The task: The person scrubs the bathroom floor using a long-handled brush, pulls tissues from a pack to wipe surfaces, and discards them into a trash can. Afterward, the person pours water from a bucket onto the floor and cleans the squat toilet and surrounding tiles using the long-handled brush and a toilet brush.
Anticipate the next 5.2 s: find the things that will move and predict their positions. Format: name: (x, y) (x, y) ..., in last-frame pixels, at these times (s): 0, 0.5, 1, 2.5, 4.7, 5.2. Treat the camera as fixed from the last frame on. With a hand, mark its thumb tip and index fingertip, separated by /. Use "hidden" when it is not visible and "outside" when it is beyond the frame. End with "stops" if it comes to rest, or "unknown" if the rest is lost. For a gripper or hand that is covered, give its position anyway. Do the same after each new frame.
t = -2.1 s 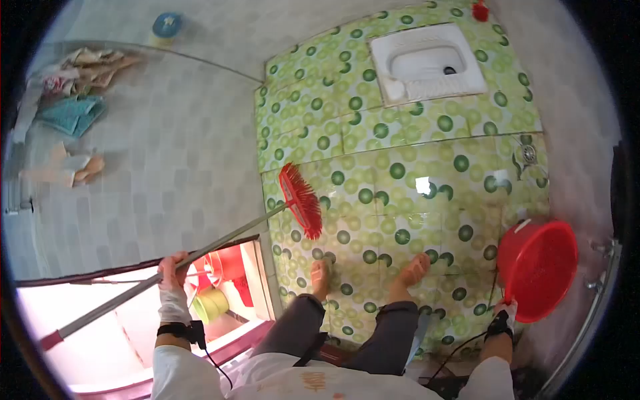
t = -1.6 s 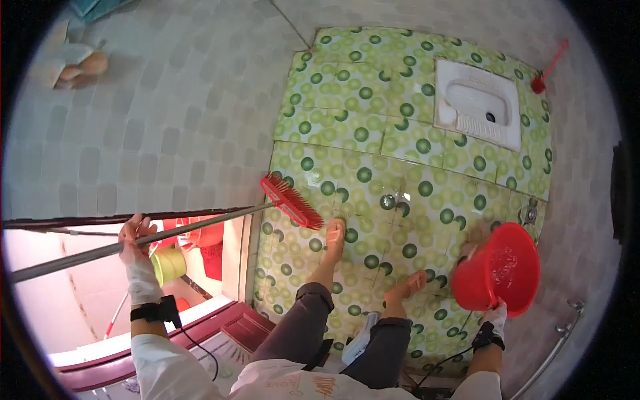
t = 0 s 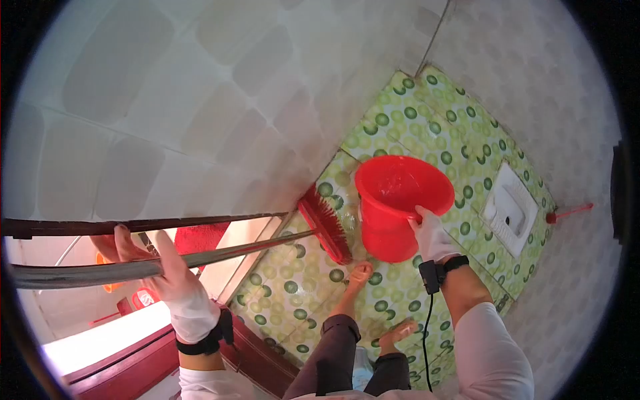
long-handled red floor brush: (324, 227) (332, 204) (351, 220) (374, 218) hidden hidden
red plastic bucket: (401, 205) (392, 202) (414, 211) (418, 201) hidden hidden
left hand: (154, 233)/(118, 216) (164, 220)/(129, 200) (167, 225)/(112, 213) (172, 227)/(127, 213) unknown
right hand: (417, 214)/(416, 206) (412, 187)/(409, 177) (430, 204)/(435, 194) (433, 189)/(431, 192) unknown

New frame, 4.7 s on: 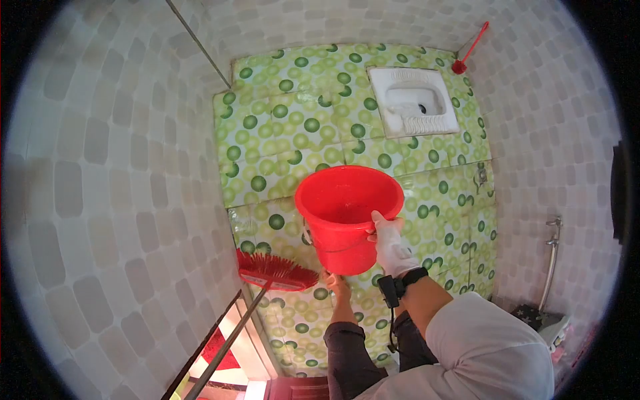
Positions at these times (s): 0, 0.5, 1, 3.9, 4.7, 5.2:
long-handled red floor brush: hidden hidden (275, 269) hidden (401, 288) (511, 323)
red plastic bucket: hidden hidden (332, 223) (496, 242) stops

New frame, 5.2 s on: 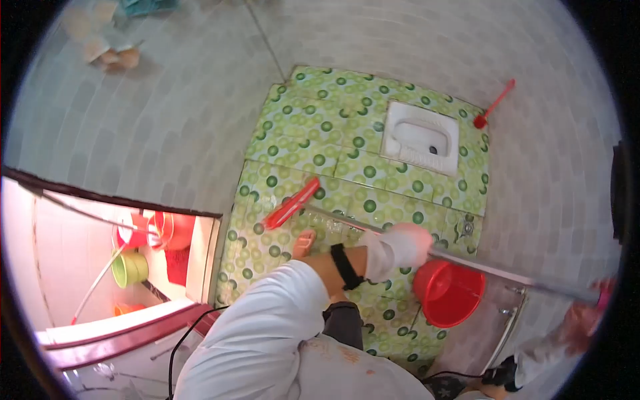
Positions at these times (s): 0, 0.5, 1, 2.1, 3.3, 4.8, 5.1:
long-handled red floor brush: (294, 203) (223, 117) (253, 84) (278, 15) (447, 14) (518, 100) (511, 123)
left hand: (416, 252)/(414, 249) (344, 157)/(341, 155) (358, 109)/(357, 109) (367, 54)/(366, 54) (497, 65)/(497, 67) (497, 75)/(492, 74) (501, 91)/(497, 88)

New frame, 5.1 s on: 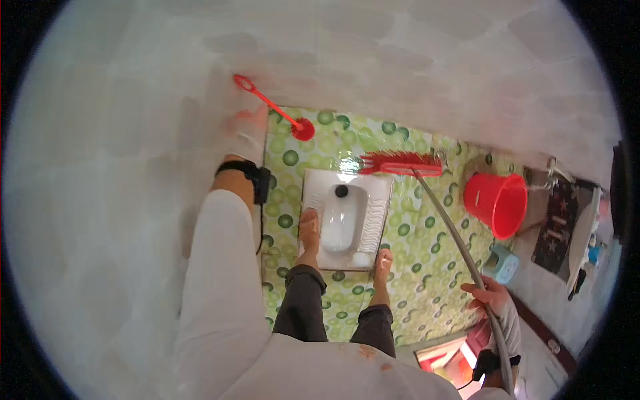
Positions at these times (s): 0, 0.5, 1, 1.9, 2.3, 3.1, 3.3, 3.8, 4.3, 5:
long-handled red floor brush: (406, 167) (405, 124) (395, 125) (365, 217) (333, 281) (243, 336) (254, 310) (276, 216) (294, 202) (271, 221)
red toilet brush: (276, 108) (277, 111) (263, 178) (271, 355) (265, 364) (269, 360) (269, 362) (279, 364) (277, 365) (276, 358)
left hand: (264, 111)/(256, 117) (264, 84)/(266, 86) (257, 175)/(258, 177) (271, 382)/(271, 378) (263, 389)/(262, 385) (266, 378)/(265, 375) (268, 378)/(267, 376) (284, 376)/(282, 375) stops
right hand: (476, 292)/(476, 280) (475, 280)/(475, 262) (467, 281)/(464, 263) (459, 287)/(454, 289) (444, 338)/(441, 328) (380, 372)/(372, 343) (375, 317)/(363, 288) (420, 221)/(406, 193) (433, 212)/(416, 186) (443, 230)/(426, 197)

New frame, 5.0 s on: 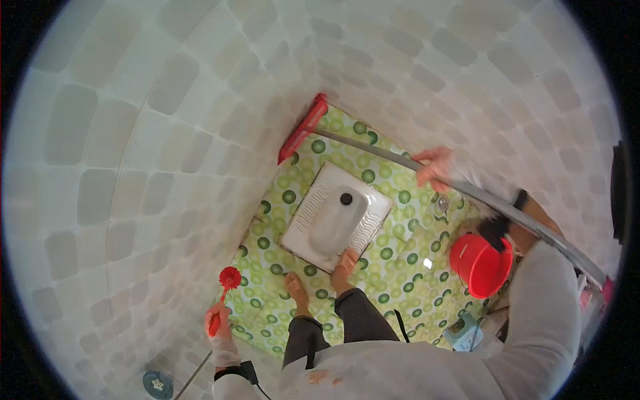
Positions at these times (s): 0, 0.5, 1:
long-handled red floor brush: (305, 128) (304, 129) (317, 133)
right hand: (425, 180)/(417, 163) (410, 167)/(402, 156) (414, 179)/(409, 167)

